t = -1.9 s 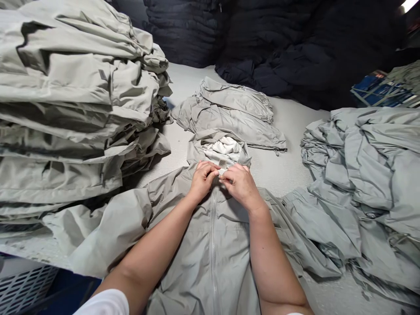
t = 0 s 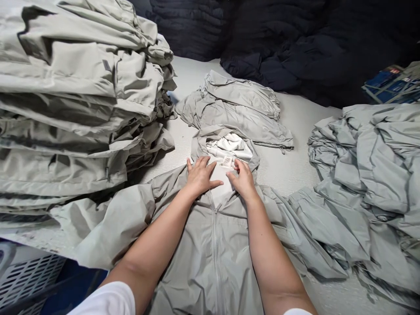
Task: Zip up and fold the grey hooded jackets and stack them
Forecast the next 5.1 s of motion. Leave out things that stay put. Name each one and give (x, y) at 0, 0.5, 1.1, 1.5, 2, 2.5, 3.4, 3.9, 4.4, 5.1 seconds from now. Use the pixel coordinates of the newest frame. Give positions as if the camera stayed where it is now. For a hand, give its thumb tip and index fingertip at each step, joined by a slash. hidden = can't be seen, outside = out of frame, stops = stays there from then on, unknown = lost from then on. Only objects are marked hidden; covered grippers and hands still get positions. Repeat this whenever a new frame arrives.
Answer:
left hand: (221, 182)/(218, 165) (219, 174)/(219, 163) (217, 174)/(225, 173) (217, 176)/(225, 173) (208, 162)/(214, 157) (208, 162)/(209, 164) (215, 173)/(222, 165) stops
right hand: (227, 173)/(232, 158) (234, 172)/(225, 171) (234, 174)/(224, 171) (231, 177)/(223, 176) (235, 177)/(230, 169) (236, 178)/(236, 172) (232, 169)/(229, 162) (217, 212)/(216, 204) (219, 210)/(217, 206) (221, 199)/(217, 202)

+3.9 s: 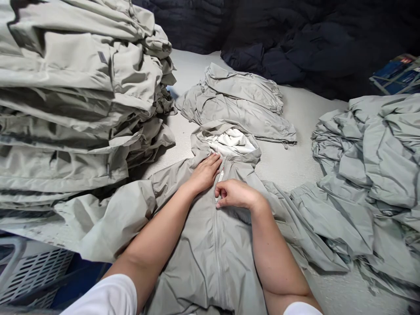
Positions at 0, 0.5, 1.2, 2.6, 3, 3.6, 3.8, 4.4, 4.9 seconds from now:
grey hooded jacket: (217, 236) (217, 236) (217, 237) (222, 235) (224, 212) (217, 226) (218, 232) (221, 239) (213, 246)
left hand: (217, 170)/(224, 160) (217, 169)/(223, 160) (217, 169)/(223, 159) (216, 191)/(220, 175) (217, 173)/(220, 160) (180, 236)/(183, 213) (184, 246)/(187, 223) (181, 256)/(193, 225) (142, 224)/(166, 206)
right hand: (219, 208)/(217, 200) (220, 206)/(218, 202) (223, 194)/(219, 198) (238, 200)/(238, 182) (244, 177)/(244, 166) (238, 244)/(236, 225) (312, 235)/(330, 224) outside (246, 254)/(245, 226)

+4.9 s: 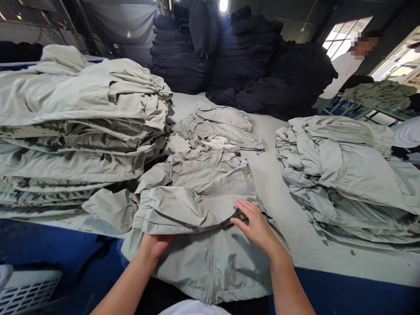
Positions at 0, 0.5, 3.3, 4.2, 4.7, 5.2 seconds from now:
grey hooded jacket: (209, 219) (206, 216) (212, 213) (214, 210) (210, 208) (210, 209)
left hand: (155, 207)/(171, 198) (162, 204)/(163, 199) (173, 207)/(161, 186) (174, 195)/(169, 198) (184, 190)/(182, 170) (187, 193)/(188, 178)
right hand: (232, 218)/(231, 202) (239, 189)/(235, 180) (216, 231)/(220, 212) (250, 180)/(251, 173) (229, 188)/(231, 179) (222, 190)/(223, 181)

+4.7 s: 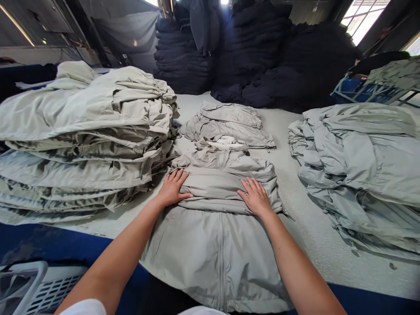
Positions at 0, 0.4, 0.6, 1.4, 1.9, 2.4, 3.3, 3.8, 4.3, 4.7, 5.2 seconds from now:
grey hooded jacket: (220, 213) (220, 214) (220, 213) (220, 211) (221, 213) (220, 212) (270, 177) outside (403, 165) (353, 175) (348, 176)
left hand: (192, 194)/(189, 174) (195, 196)/(195, 181) (194, 196)/(194, 181) (193, 198)/(192, 185) (189, 197)/(191, 185) (181, 192)/(171, 179) (241, 139)/(236, 135) outside unknown
right hand: (239, 191)/(241, 181) (232, 193)/(232, 183) (232, 193)/(233, 183) (235, 193)/(234, 185) (246, 192)/(255, 179) (249, 194)/(261, 187) (348, 152)/(338, 146) unknown

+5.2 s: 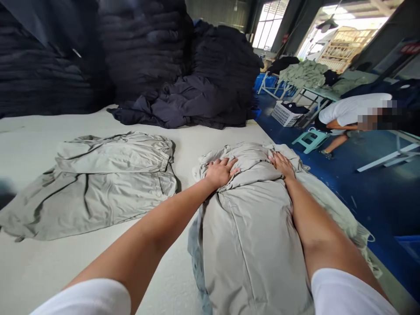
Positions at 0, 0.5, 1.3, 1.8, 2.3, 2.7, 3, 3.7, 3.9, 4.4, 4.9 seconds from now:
grey hooded jacket: (249, 214) (255, 191) stops
grey hooded jacket: (102, 184) (102, 184) (96, 180) (83, 178) outside outside outside outside outside outside outside
left hand: (240, 170)/(237, 160) (149, 215)/(157, 199) (48, 228)/(63, 220) (38, 229)/(49, 219) unknown
right hand: (269, 158)/(270, 153) (244, 142)/(252, 139) (141, 202)/(143, 198) (130, 189)/(131, 185) (81, 223)/(68, 189) outside outside outside outside outside outside

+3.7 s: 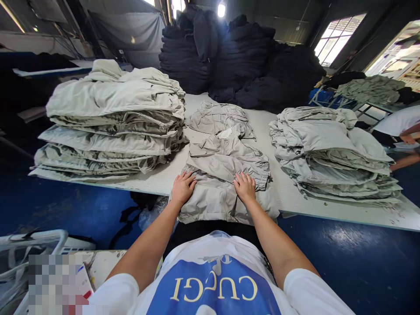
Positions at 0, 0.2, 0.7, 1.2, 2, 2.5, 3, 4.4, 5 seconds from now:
grey hooded jacket: (226, 175) (226, 174) (224, 183) (226, 184) (221, 187) (221, 200) (221, 205) (221, 190) (220, 192)
left hand: (195, 181)/(196, 177) (194, 180)/(196, 178) (188, 186)/(190, 189) (203, 182)/(211, 178) (212, 167)/(212, 159) (217, 177)/(217, 174) (218, 176)/(216, 174) (219, 154)/(222, 151) (213, 153)/(217, 151)
right hand: (235, 180)/(236, 174) (235, 179)/(236, 173) (238, 181)/(237, 183) (224, 177)/(223, 172) (237, 164)/(235, 160) (234, 180)/(233, 176) (226, 170)/(227, 170) (228, 154)/(227, 152) (227, 155)/(223, 154)

